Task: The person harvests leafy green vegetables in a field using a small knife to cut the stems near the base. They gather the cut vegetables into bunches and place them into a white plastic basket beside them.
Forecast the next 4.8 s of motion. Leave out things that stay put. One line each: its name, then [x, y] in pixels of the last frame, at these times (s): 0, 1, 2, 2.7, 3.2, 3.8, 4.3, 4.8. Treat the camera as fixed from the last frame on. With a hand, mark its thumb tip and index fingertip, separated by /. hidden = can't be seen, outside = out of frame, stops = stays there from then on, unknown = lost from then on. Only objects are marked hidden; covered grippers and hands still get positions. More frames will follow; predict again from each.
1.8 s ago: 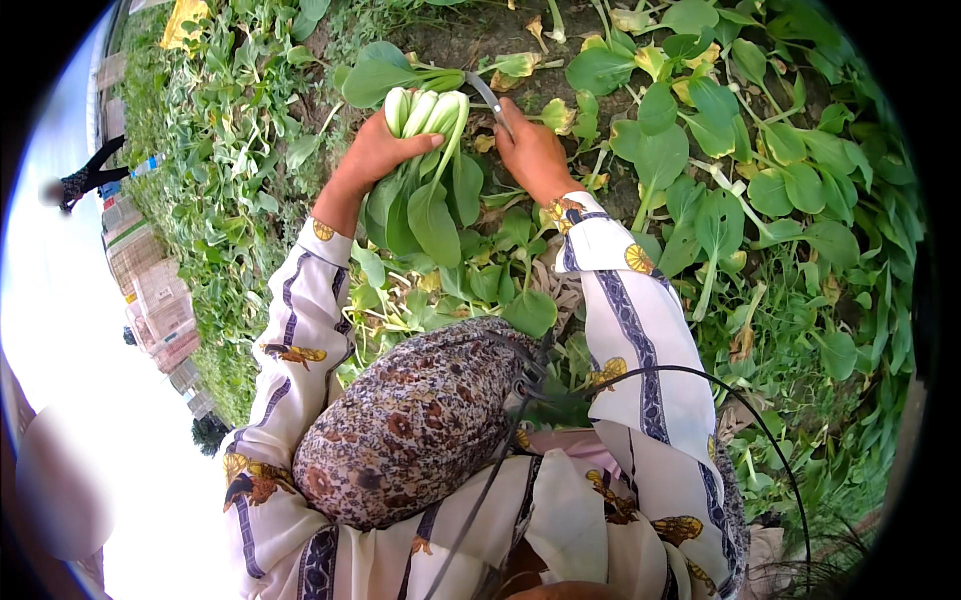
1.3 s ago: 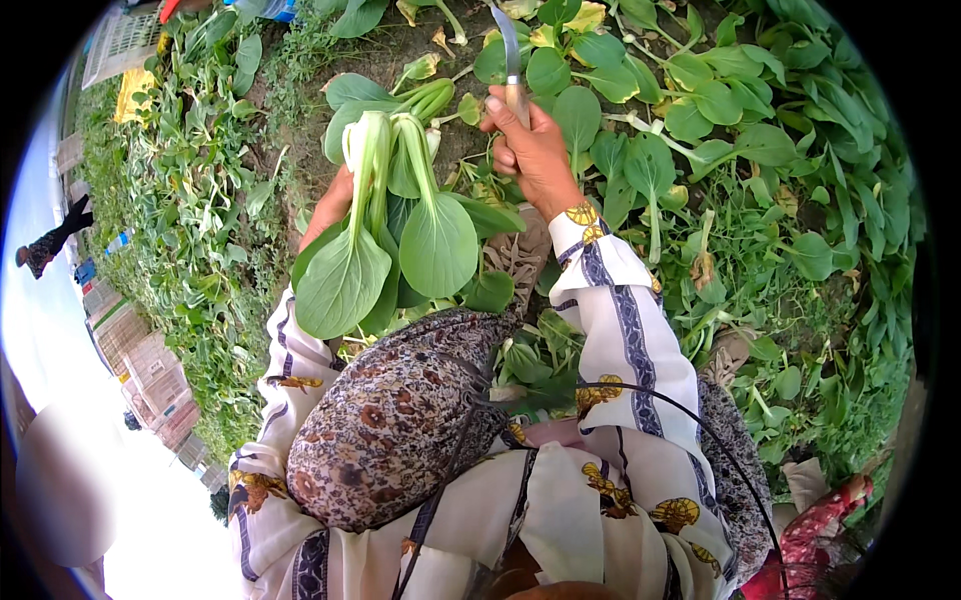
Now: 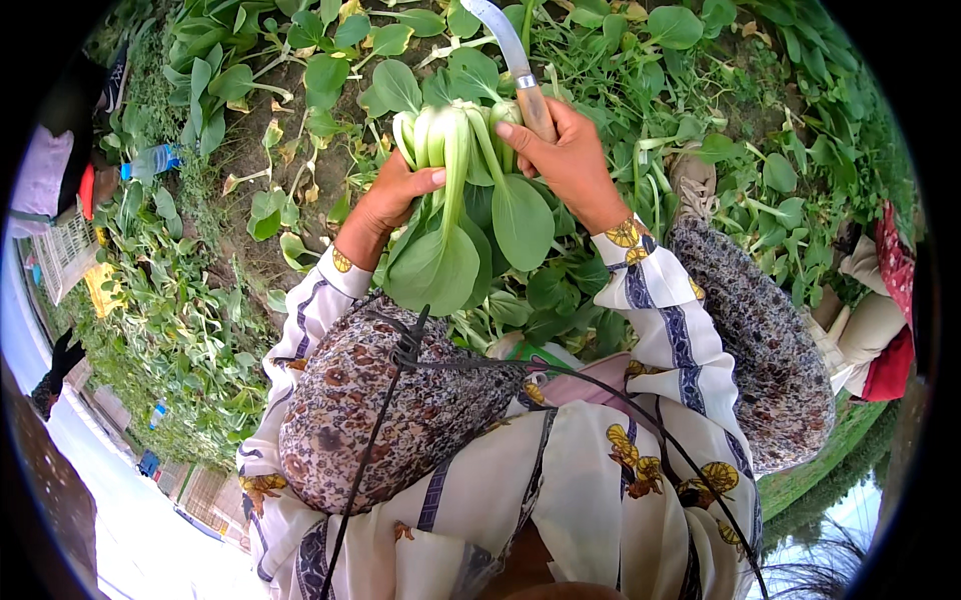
curved knife with wooden handle: [521, 75] [571, 103] hidden [877, 414] [834, 292] [796, 270] [782, 270] [764, 257]
large bunch of bok choy: [455, 192] [493, 208] [604, 196] [796, 443] [745, 407] [749, 410] [747, 390] [745, 391]
left hand: [451, 171]/[455, 125] [474, 187]/[486, 125] [627, 110]/[609, 57] [865, 452]/[871, 373] [859, 311]/[838, 265] [822, 285]/[804, 240] [808, 281]/[793, 240] [796, 262]/[778, 226]
right hand: [499, 128]/[511, 120] [565, 156]/[564, 150] [754, 212]/[726, 166] [808, 455]/[831, 414] [756, 396]/[757, 413] [765, 406]/[772, 418] [757, 382]/[769, 387] [743, 384]/[755, 385]

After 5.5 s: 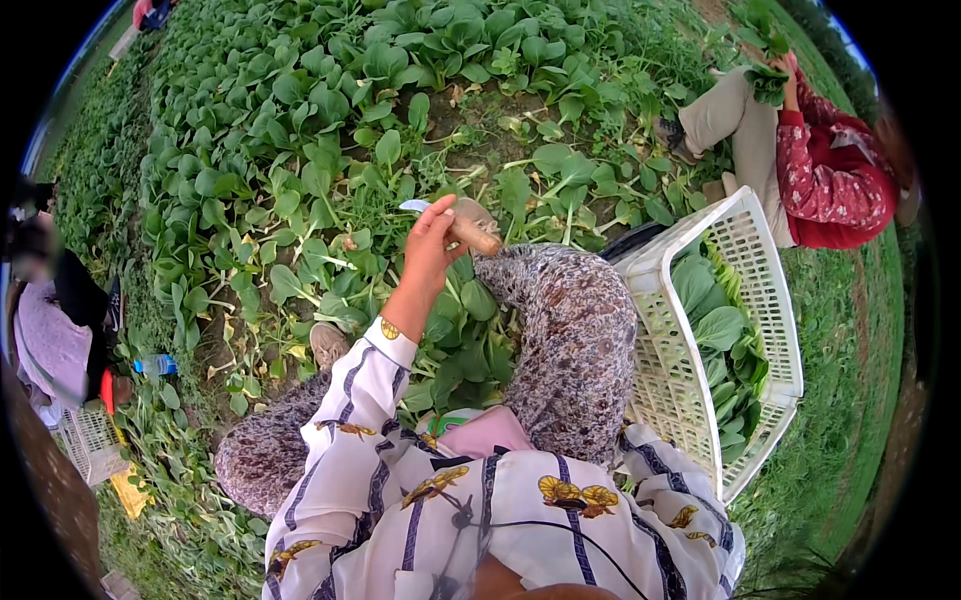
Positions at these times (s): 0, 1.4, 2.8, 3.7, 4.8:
curved knife with wooden handle: [451, 223] [432, 180] [454, 128] hidden [390, 147]
white plastic basket: [709, 345] [700, 304] [636, 200] stops
small bunch of bok choy: hidden hidden [342, 140] [341, 110] [349, 117]
left hand: [448, 216]/[449, 198] [442, 193]/[450, 198] [459, 123]/[475, 128] [360, 133]/[364, 110] [349, 134]/[348, 117]
right hand: [588, 385]/[585, 381] [722, 235]/[708, 243] [513, 109]/[518, 82] [390, 187]/[394, 177] [387, 159]/[393, 152]

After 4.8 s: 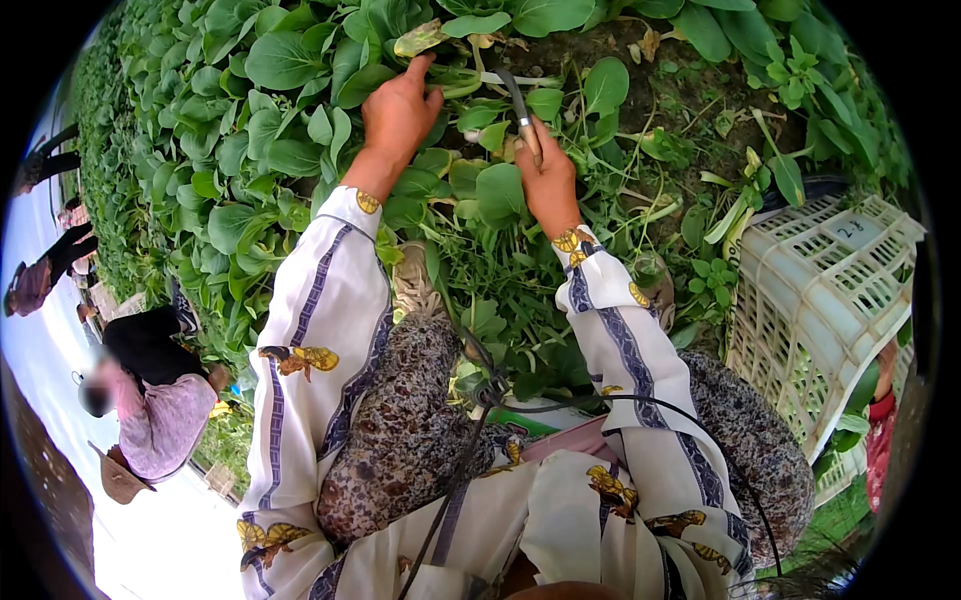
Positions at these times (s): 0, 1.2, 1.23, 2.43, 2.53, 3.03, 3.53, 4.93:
curved knife with wooden handle: [522, 118] [540, 115] [540, 116] [599, 125] [595, 126] [548, 128] [497, 171] [478, 173]
small bunch of bok choy: [435, 81] [435, 83] [435, 85] [474, 175] [465, 184] [395, 288] [323, 297] [389, 178]
left hand: [438, 90]/[430, 57] [442, 104]/[436, 88] [440, 105]/[434, 90] [432, 179]/[443, 155] [435, 199]/[427, 157] [387, 224]/[436, 164] [257, 251]/[298, 200] [431, 167]/[428, 136]
right hand: [519, 146]/[527, 123] [532, 139]/[535, 131] [529, 141]/[533, 131] [563, 164]/[553, 151] [553, 170]/[548, 162] [530, 178]/[525, 174] [487, 215]/[485, 208] [473, 190]/[479, 176]

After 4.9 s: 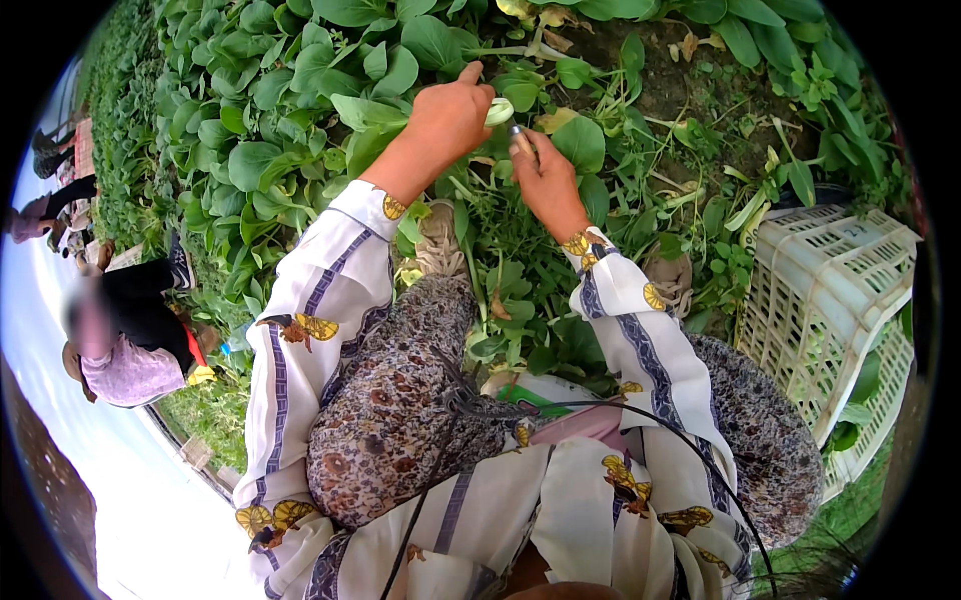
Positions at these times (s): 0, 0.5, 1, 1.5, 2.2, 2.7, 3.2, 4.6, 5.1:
curved knife with wooden handle: [520, 138] [491, 116] [486, 114] [545, 89] [556, 131] [557, 135] [581, 119] [597, 115] [569, 52]
small bunch of bok choy: [443, 120] [402, 129] [395, 124] [408, 170] [402, 177] [495, 201] [513, 162] [504, 19] [483, 22]
left hand: [477, 123]/[479, 94] [420, 134]/[415, 103] [410, 127]/[408, 100] [431, 167]/[433, 138] [433, 162]/[432, 131] [535, 207]/[552, 145] [528, 184]/[541, 134] [542, 25]/[545, 20] [487, 34]/[492, 9]
right hand: [514, 153]/[519, 142] [495, 136]/[496, 125] [489, 135]/[493, 117] [534, 118]/[515, 116] [568, 161]/[585, 108] [570, 201]/[557, 151] [576, 177]/[562, 143] [592, 133]/[597, 118] [567, 67]/[575, 59]

